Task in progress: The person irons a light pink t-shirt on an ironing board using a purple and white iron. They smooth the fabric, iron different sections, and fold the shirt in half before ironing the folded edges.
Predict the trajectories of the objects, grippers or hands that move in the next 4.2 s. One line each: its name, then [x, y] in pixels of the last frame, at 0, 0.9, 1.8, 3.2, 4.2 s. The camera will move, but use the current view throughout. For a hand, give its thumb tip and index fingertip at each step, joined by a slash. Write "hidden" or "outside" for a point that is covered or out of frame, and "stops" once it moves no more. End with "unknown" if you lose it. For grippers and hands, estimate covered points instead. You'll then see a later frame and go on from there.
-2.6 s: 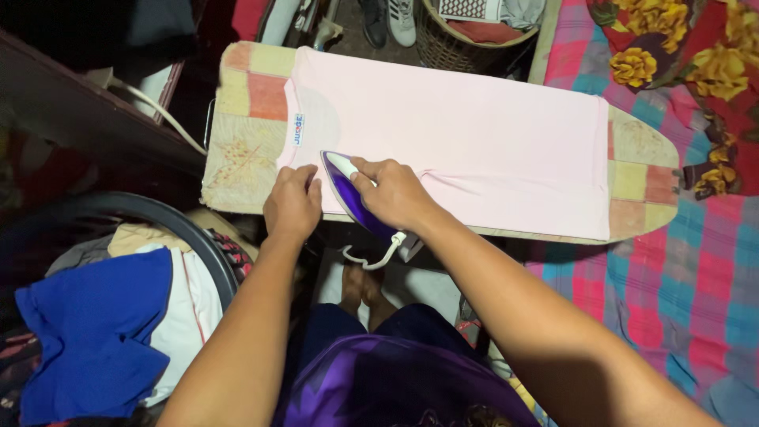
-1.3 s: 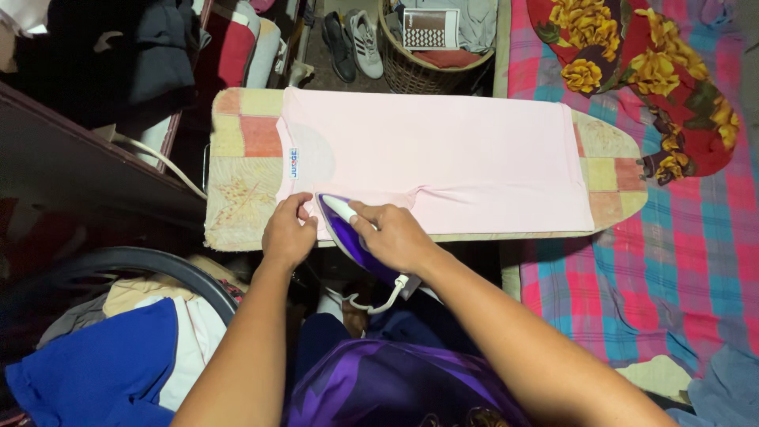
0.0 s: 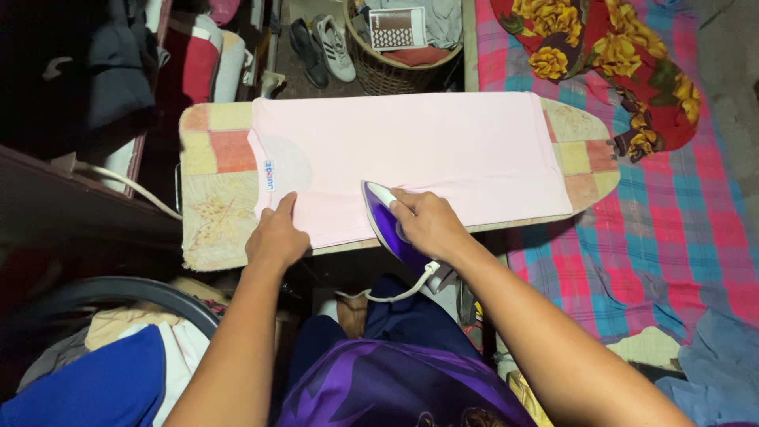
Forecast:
purple and white iron: [395, 225] [402, 228] [380, 219] [376, 229] [381, 228]
left hand: [299, 240]/[290, 194] [301, 233]/[305, 195] stops
right hand: [390, 201]/[391, 188] [400, 208]/[402, 195] [379, 204]/[379, 190] [375, 210]/[375, 198] [384, 211]/[382, 197]

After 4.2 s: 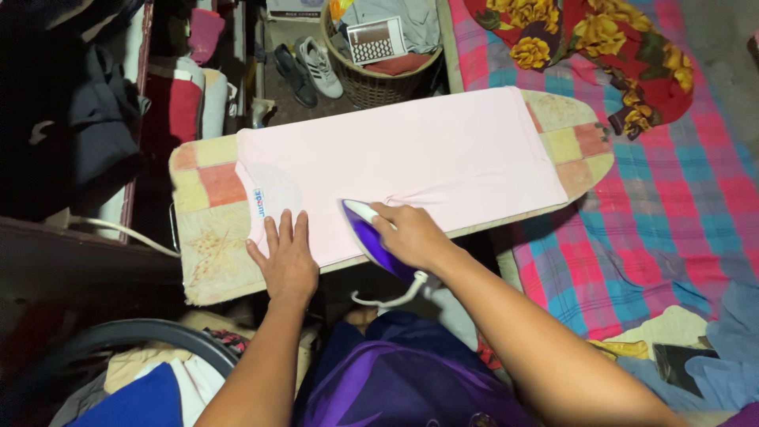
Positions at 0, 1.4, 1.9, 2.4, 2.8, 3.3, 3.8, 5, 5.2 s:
purple and white iron: [377, 238] [350, 230] [408, 239] [335, 241] [395, 244] [341, 241] [397, 234] [361, 252] [391, 248]
left hand: [297, 252]/[300, 214] [295, 254]/[288, 221] [299, 257]/[292, 222] [304, 259]/[297, 223] [294, 269]/[291, 231] [300, 258]/[298, 212] [291, 264]/[292, 218] stops
right hand: [377, 221]/[374, 207] [352, 221]/[350, 206] [408, 224]/[405, 209] [333, 223]/[332, 208] [399, 225]/[398, 212] [335, 221]/[336, 209] [396, 217]/[399, 203] [360, 242]/[358, 234] [393, 236]/[389, 221]

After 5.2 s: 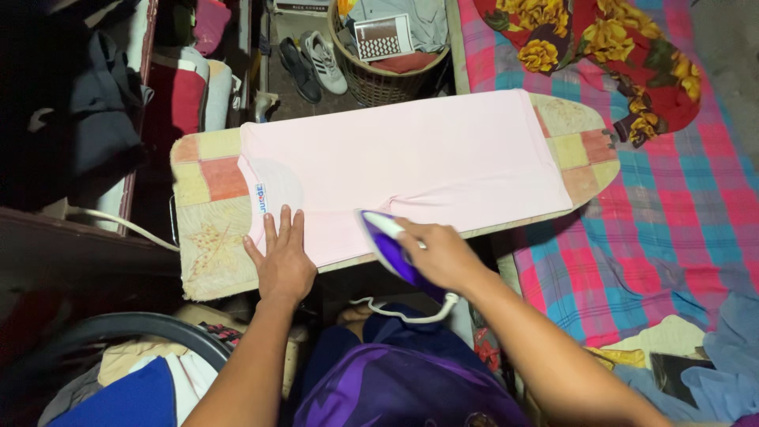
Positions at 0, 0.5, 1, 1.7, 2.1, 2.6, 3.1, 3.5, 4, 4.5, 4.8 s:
purple and white iron: [400, 250] [401, 219] [268, 198] [189, 165] [200, 180] [176, 192] stops
light pink t-shirt: [401, 173] [401, 173] [401, 173] [401, 173] [401, 173] [401, 173] [401, 173] [401, 173] [401, 173] [419, 121] [407, 150]
left hand: [295, 257]/[297, 212] [296, 238]/[294, 197] [271, 193]/[276, 185] [215, 195]/[192, 173] [227, 211]/[213, 191] [247, 240]/[210, 229] [405, 214]/[413, 221] [410, 189]/[419, 195] [393, 184]/[401, 187] [333, 164]/[338, 162] [270, 152]/[260, 144]
right hand: [400, 237]/[397, 221] [405, 212]/[409, 193] [273, 232]/[277, 160] [374, 214]/[384, 173] [375, 229]/[387, 189] [429, 226]/[439, 196] [467, 215]/[464, 204] [458, 159]/[448, 151] [431, 151]/[429, 156] [443, 162]/[440, 167] [459, 152]/[457, 155]

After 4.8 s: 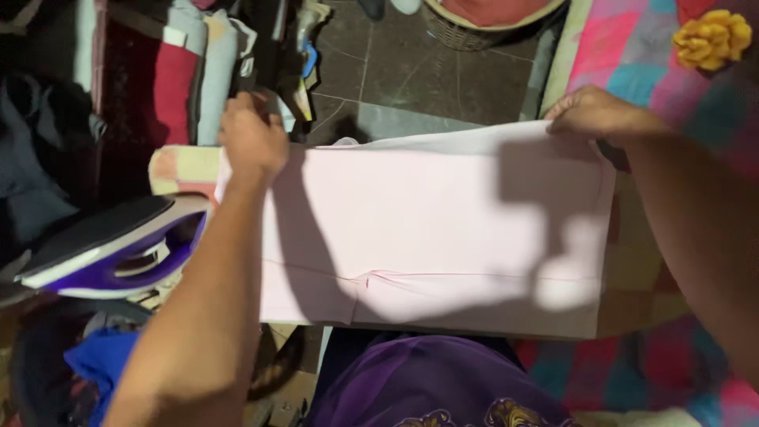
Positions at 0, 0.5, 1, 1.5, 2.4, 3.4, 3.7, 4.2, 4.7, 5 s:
light pink t-shirt: [415, 231] [395, 231] [379, 233] [386, 255] [409, 267] [411, 255] [408, 251] [404, 252] [403, 242] [418, 239]
left hand: [271, 118]/[258, 104] [273, 141]/[252, 135] [236, 116]/[237, 103] [205, 116]/[204, 103] [209, 187]/[212, 180] [265, 164]/[241, 143] [275, 153]/[259, 139] [240, 188]/[254, 173] [302, 239]/[311, 218] [420, 244]/[434, 215]
right hand: [553, 129]/[549, 128] [553, 131]/[558, 124] [552, 124]/[553, 128] [581, 143]/[581, 146] [583, 224]/[582, 217] [586, 224]/[586, 188] [590, 237]/[591, 198] [595, 231]/[592, 223] [600, 235]/[600, 214] [592, 228]/[592, 198]

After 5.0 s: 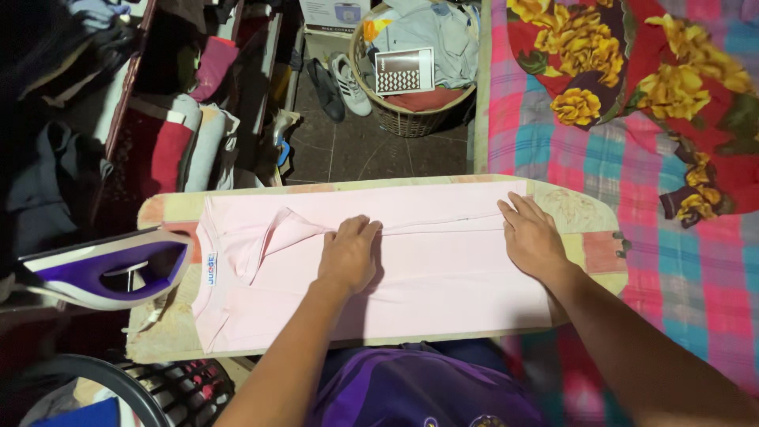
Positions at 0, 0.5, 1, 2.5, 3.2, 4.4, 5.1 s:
light pink t-shirt: [374, 263] [374, 263] [374, 263] [356, 254] [353, 262] [352, 267] [366, 262]
left hand: [368, 248]/[377, 224] [368, 262]/[373, 234] [368, 261]/[368, 232] [221, 257]/[224, 254] [222, 276]/[226, 269] [222, 295]/[222, 277] [232, 304]/[234, 281]
right hand: [508, 224]/[502, 202] [502, 213]/[494, 188] [498, 216]/[495, 182] [278, 224]/[268, 218] [288, 250]/[281, 243] [293, 295]/[291, 282] [300, 309]/[296, 281]

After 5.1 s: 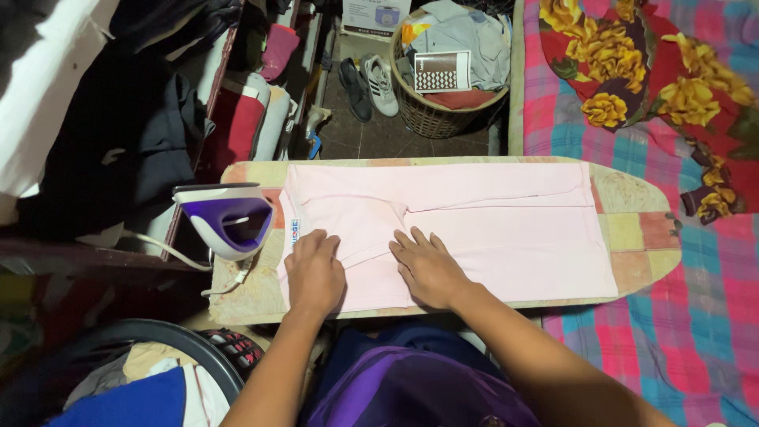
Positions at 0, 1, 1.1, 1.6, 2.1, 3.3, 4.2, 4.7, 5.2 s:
purple and white iron: [228, 219] [235, 182] [238, 178] [358, 193] [375, 206] [336, 193] [335, 196] [336, 199] [335, 202]
left hand: [334, 260]/[336, 238] [241, 181]/[225, 189] [243, 175]/[236, 188] [376, 175]/[375, 194] [309, 184]/[307, 174] [309, 201]/[303, 173] [308, 202]/[294, 167] [308, 204]/[299, 172] [308, 204]/[300, 172]
right hand: [402, 268]/[393, 244] [390, 269]/[380, 240] [376, 262]/[369, 230] [371, 224]/[378, 182] [372, 190]/[369, 178] [323, 169]/[325, 155] [321, 171]/[324, 160] [332, 191]/[333, 163] [343, 194]/[343, 176]

